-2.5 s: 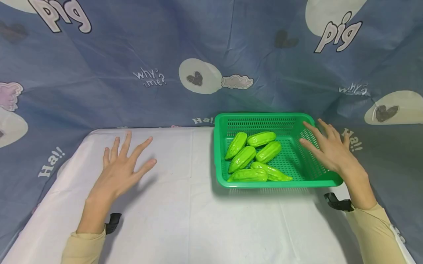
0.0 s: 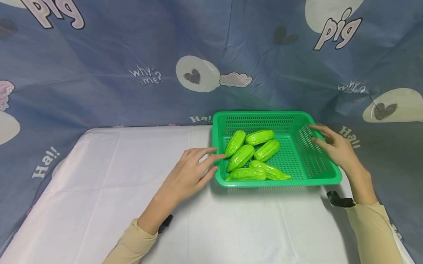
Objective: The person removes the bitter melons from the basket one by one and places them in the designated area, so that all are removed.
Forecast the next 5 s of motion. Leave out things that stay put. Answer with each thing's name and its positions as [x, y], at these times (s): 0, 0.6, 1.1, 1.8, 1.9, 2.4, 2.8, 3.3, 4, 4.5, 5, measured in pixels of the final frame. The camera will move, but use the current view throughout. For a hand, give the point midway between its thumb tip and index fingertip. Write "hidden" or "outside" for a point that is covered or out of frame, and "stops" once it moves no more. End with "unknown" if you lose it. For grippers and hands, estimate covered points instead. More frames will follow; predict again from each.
green bitter melon: [248, 174] [248, 174] [248, 174] [248, 174] [248, 174] [251, 173] [253, 174] [252, 173] [250, 167] [245, 162] [238, 156]
left hand: [217, 162] [230, 167] [240, 170] [253, 172] [254, 172] [257, 170] [256, 175] [254, 174] [251, 168] [249, 162] [242, 157]

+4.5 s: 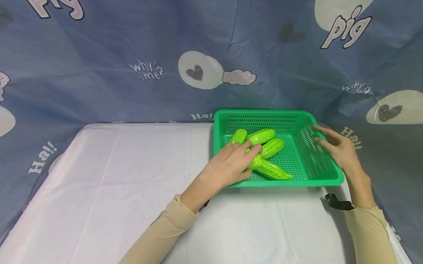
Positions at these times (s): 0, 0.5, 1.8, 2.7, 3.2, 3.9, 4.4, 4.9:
green bitter melon: [250, 162] [243, 156] [217, 146] [211, 143] [205, 144] [198, 145] stops
left hand: [250, 162] [244, 157] [219, 144] [217, 140] [209, 138] [200, 138] stops

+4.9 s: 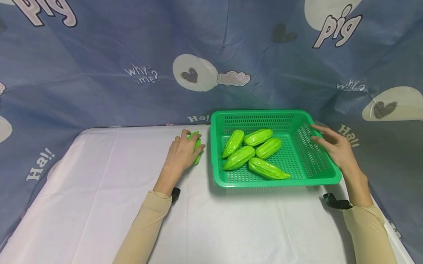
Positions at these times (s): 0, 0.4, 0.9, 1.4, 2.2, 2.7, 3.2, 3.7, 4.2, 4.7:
left hand: [198, 140] [200, 147] [197, 154] [197, 152] [200, 151] [202, 147] [204, 134] [219, 139] [233, 148] [241, 154]

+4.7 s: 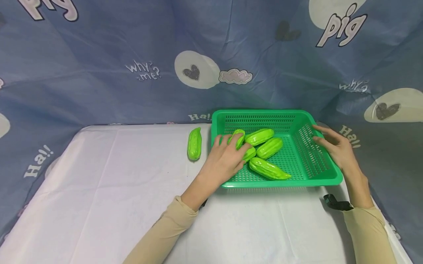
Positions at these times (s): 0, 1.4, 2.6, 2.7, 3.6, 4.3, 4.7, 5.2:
green bitter melon: [247, 155] [245, 157] [248, 154] [248, 155] [241, 148] [231, 140] [223, 139] [220, 139]
left hand: [242, 153] [243, 161] [244, 156] [244, 155] [242, 149] [234, 140] [226, 137] [228, 146]

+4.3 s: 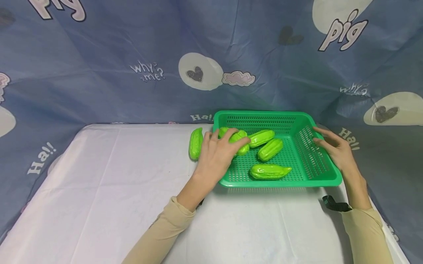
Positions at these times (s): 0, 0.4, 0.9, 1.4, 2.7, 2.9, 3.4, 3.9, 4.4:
green bitter melon: [234, 141] [227, 140] [224, 139] [223, 139] [223, 140] [220, 138] [205, 131] [184, 135] [181, 144]
left hand: [236, 141] [228, 138] [230, 147] [233, 143] [229, 140] [225, 135] [206, 128] [185, 129] [182, 131]

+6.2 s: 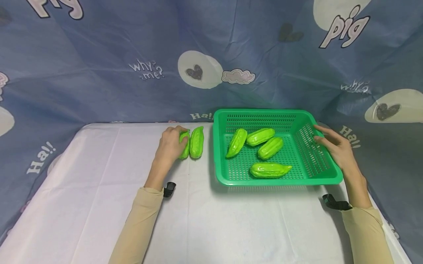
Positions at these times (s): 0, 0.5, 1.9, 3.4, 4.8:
left hand: [182, 134] [182, 132] [259, 164] [265, 168] [263, 167]

